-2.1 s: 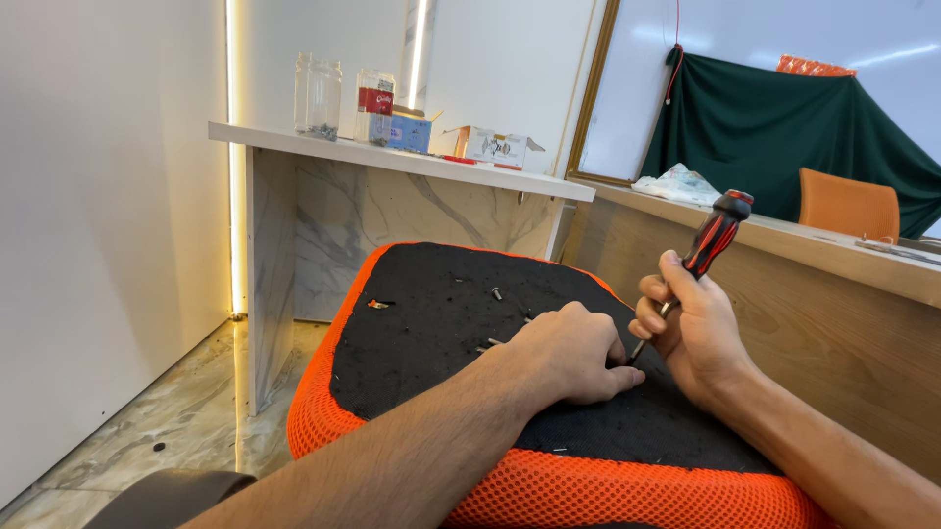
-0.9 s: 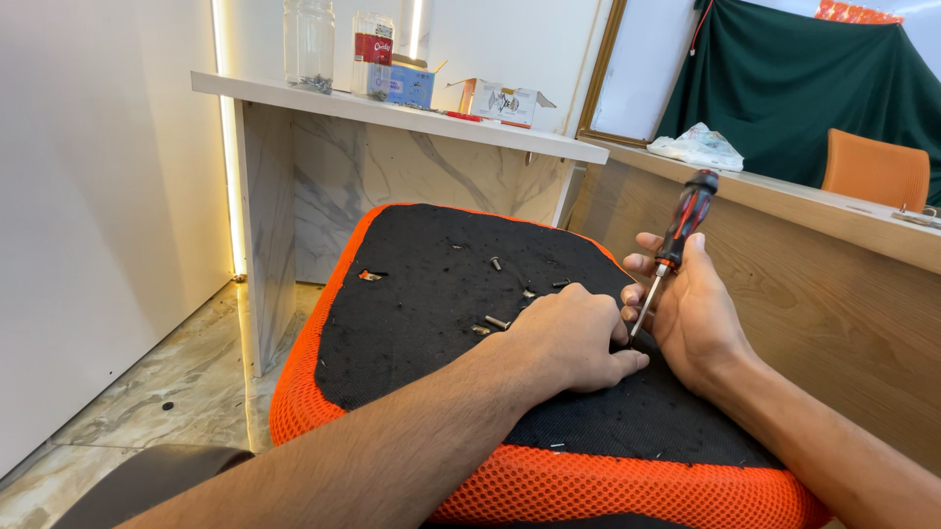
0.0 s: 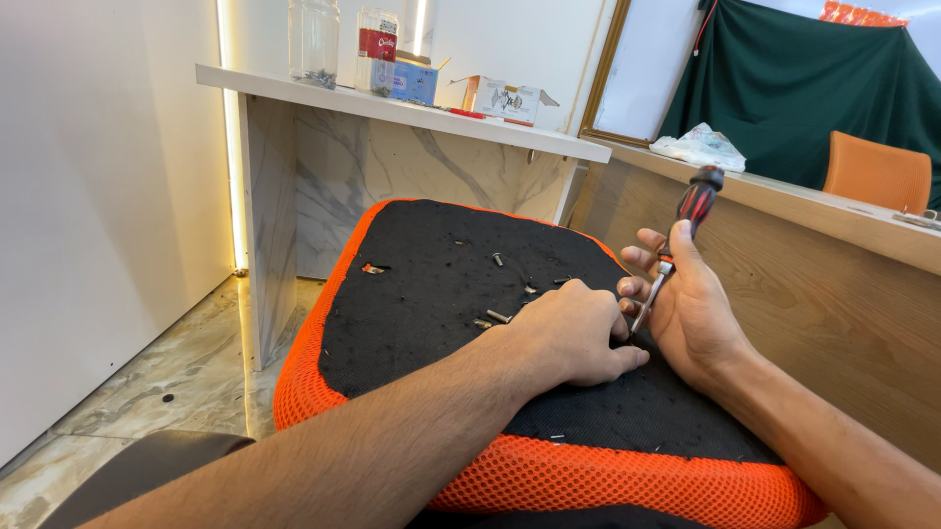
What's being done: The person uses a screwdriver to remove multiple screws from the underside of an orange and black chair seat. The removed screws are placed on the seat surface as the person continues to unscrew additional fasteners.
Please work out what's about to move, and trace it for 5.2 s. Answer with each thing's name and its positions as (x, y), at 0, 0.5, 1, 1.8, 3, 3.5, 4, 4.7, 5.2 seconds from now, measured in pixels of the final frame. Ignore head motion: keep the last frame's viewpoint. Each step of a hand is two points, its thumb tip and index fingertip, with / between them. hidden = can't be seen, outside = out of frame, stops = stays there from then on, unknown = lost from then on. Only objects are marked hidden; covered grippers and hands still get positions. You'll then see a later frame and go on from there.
red and black screwdriver: (678, 242) (675, 247) (667, 244) (694, 245) (676, 247) (676, 247) (676, 250) (687, 248) (697, 251)
right hand: (691, 230)/(646, 242) (704, 231)/(647, 239) (700, 235)/(641, 241) (685, 233)/(661, 244) (697, 235)/(652, 241) (700, 238)/(650, 241) (695, 245)/(650, 245) (676, 244)/(654, 257) (694, 240)/(659, 259)

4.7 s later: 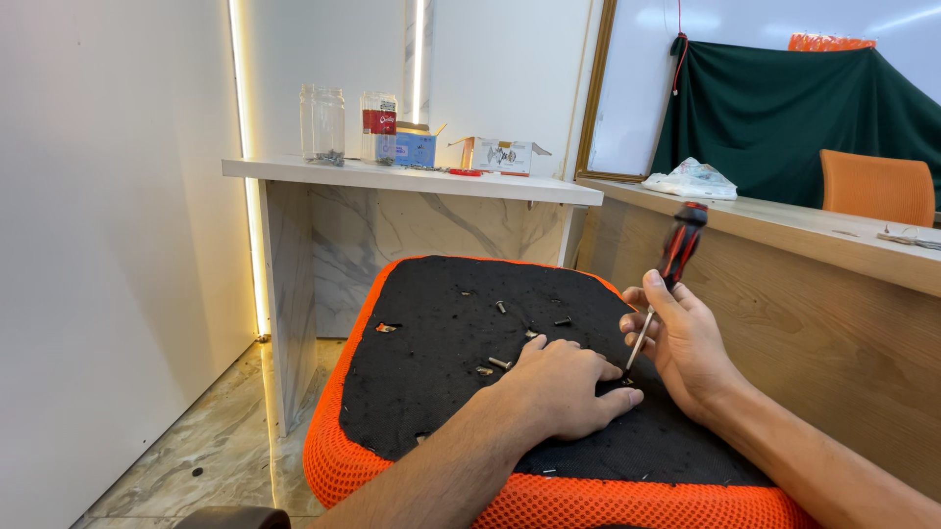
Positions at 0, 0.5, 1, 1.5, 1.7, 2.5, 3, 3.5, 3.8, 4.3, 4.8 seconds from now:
left hand: (634, 402)/(613, 387) (635, 402)/(613, 384) (638, 400)/(601, 378) (637, 393)/(603, 371) stops
right hand: (657, 274)/(640, 287) (673, 268)/(645, 288) (676, 277)/(647, 286) (688, 271)/(652, 278) (680, 268)/(640, 270) (679, 275)/(650, 280) (677, 270)/(648, 281) (683, 273)/(647, 279) (672, 272)/(644, 272) (670, 264)/(642, 270) (659, 269)/(641, 272)

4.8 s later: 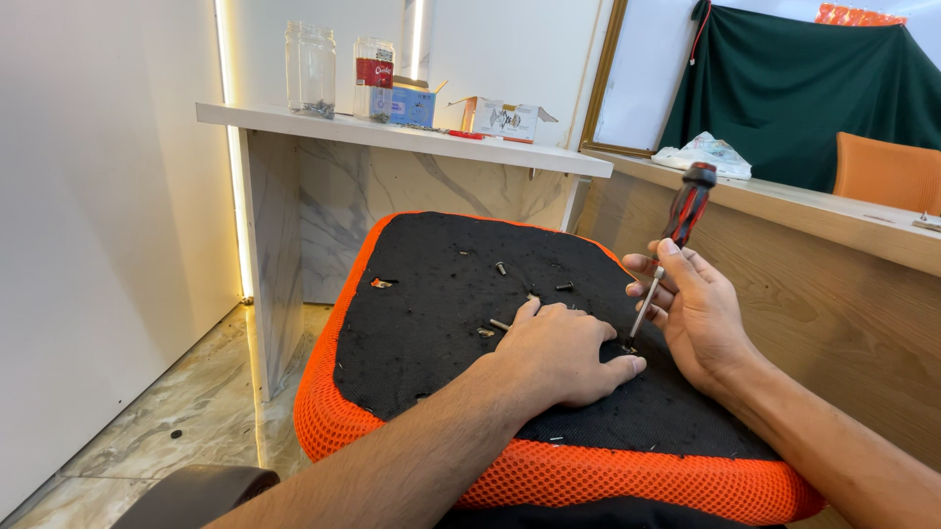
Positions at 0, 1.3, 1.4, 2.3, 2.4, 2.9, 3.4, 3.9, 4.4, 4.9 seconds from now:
red and black screwdriver: (673, 240) (677, 247) (676, 241) (678, 248) (679, 243) (676, 247) (679, 244) (688, 243) (696, 252) (692, 254)
left hand: (641, 370)/(607, 345) (642, 368)/(607, 345) (638, 368)/(607, 346) (639, 367)/(606, 344) (638, 367)/(606, 344) (609, 346)/(603, 360) (621, 342)/(606, 359) (641, 356)/(613, 342) stops
right hand: (672, 242)/(651, 245) (696, 238)/(645, 243) (681, 238)/(656, 244) (701, 238)/(650, 243) (694, 234)/(657, 247) (693, 238)/(652, 245) (683, 235)/(654, 246) (683, 232)/(662, 250) (689, 236)/(664, 253) (683, 242)/(659, 252)

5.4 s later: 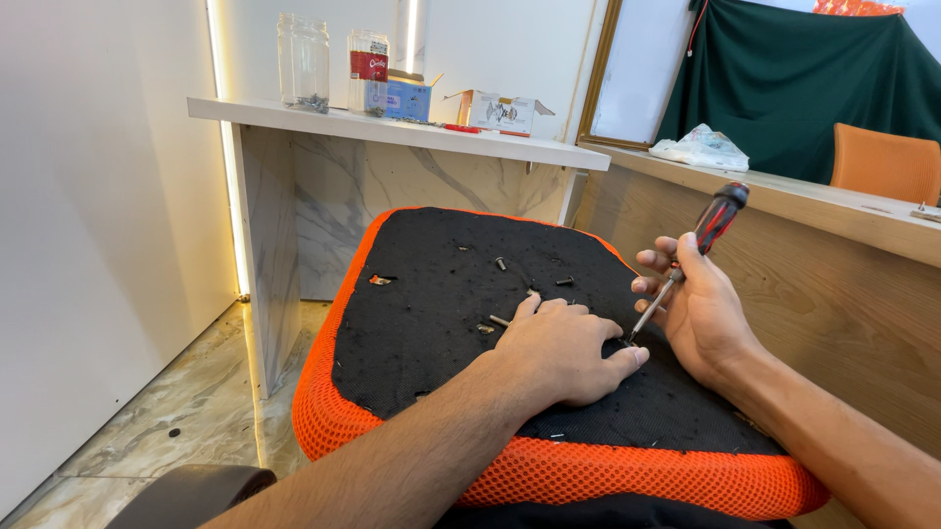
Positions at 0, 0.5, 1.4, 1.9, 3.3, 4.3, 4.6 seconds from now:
red and black screwdriver: (694, 251) (695, 251) (688, 236) (676, 235) (685, 248) (693, 250) (674, 237)

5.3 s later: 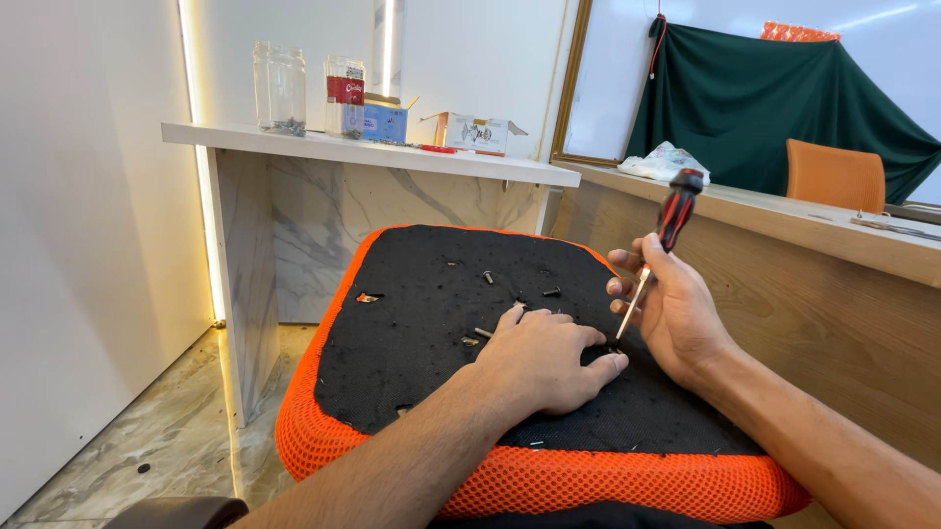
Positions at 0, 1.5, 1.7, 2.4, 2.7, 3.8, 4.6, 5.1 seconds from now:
left hand: (622, 363)/(596, 346) (614, 338)/(577, 269) (618, 306)/(584, 317) (628, 302)/(576, 308) (630, 367)/(590, 344) stops
right hand: (659, 238)/(636, 246) (678, 242)/(629, 248) (669, 236)/(626, 245) (675, 240)/(628, 245) (669, 241)/(634, 246) (673, 237)/(631, 237) (681, 242)/(632, 242) (671, 237)/(626, 240)

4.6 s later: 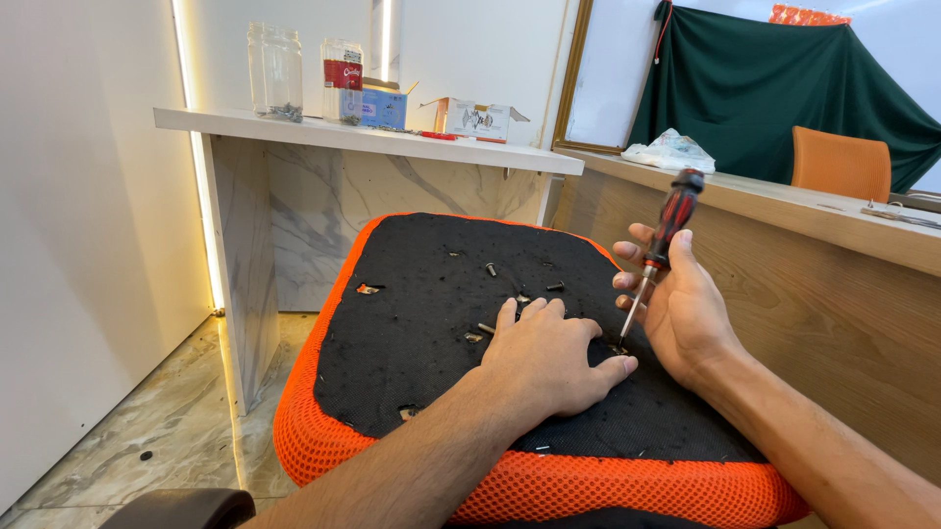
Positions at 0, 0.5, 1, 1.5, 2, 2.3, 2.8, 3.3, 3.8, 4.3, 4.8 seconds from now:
red and black screwdriver: (662, 245) (656, 243) (642, 239) (650, 243) (650, 241) (675, 246) (673, 242) (680, 243) (674, 244) (669, 240) (661, 237)
right hand: (687, 236)/(636, 236) (677, 231)/(630, 234) (664, 238)/(620, 243) (668, 238)/(622, 239) (668, 237)/(624, 239) (656, 239)/(639, 250) (650, 242)/(634, 252) (658, 239)/(648, 255) (653, 240)/(638, 252) stops

